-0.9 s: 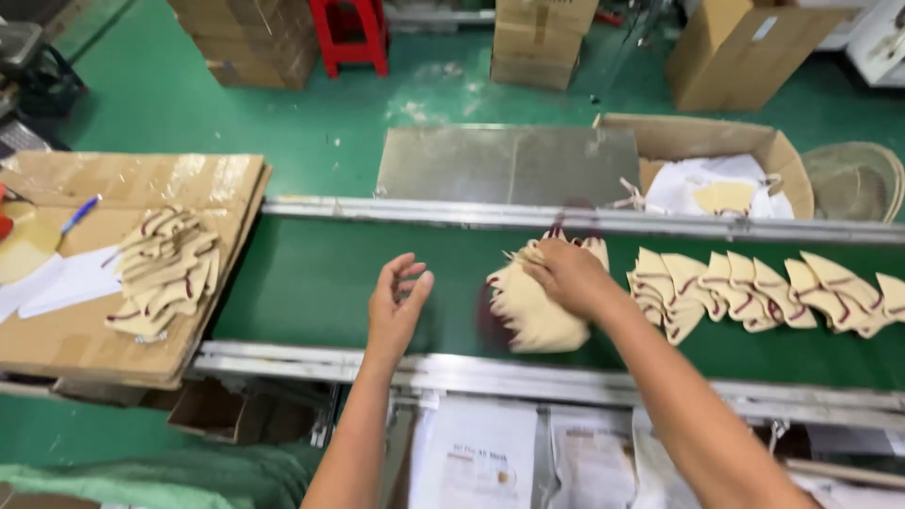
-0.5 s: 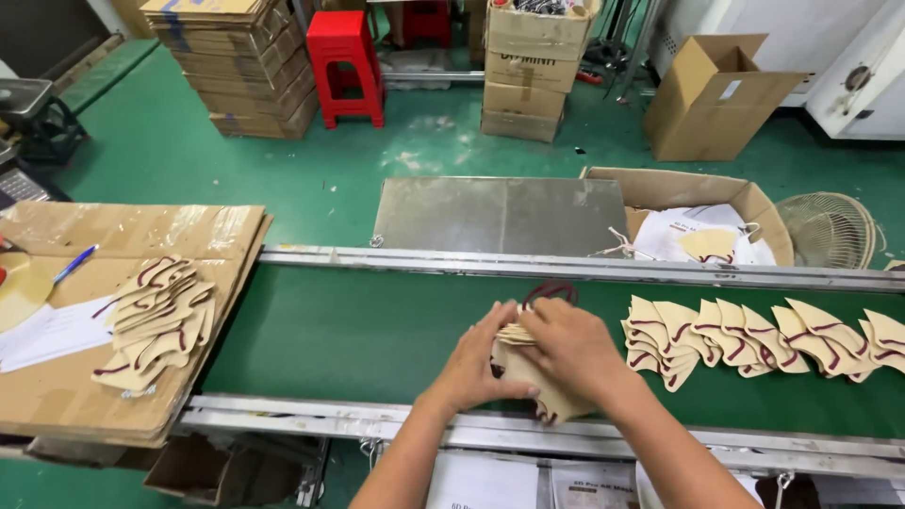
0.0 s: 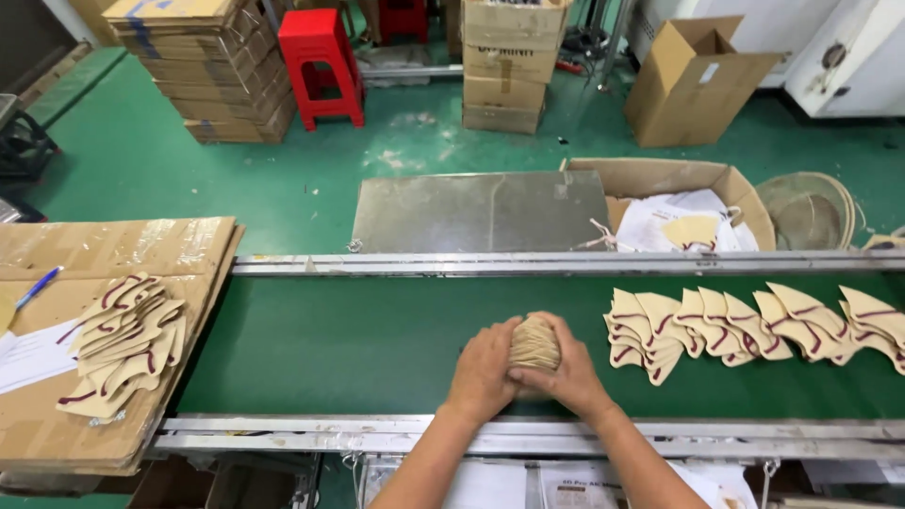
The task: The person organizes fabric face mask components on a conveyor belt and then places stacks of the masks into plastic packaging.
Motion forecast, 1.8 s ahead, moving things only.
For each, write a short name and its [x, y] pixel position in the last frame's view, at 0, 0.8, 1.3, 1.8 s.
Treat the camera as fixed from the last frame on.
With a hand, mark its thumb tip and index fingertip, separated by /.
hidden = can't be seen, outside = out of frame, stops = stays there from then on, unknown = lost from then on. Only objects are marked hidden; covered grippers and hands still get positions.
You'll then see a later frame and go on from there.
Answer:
stack of beige face masks with maroon ear loops: [533, 346] [543, 411] [517, 490] [571, 503]
white printed plastic packaging bag: [488, 489] [488, 489] outside outside
left hand: [523, 382]/[514, 321] [454, 482]/[448, 480] outside outside
right hand: [514, 384]/[530, 320] [553, 406]/[543, 382] outside/[517, 467] outside/[578, 486]

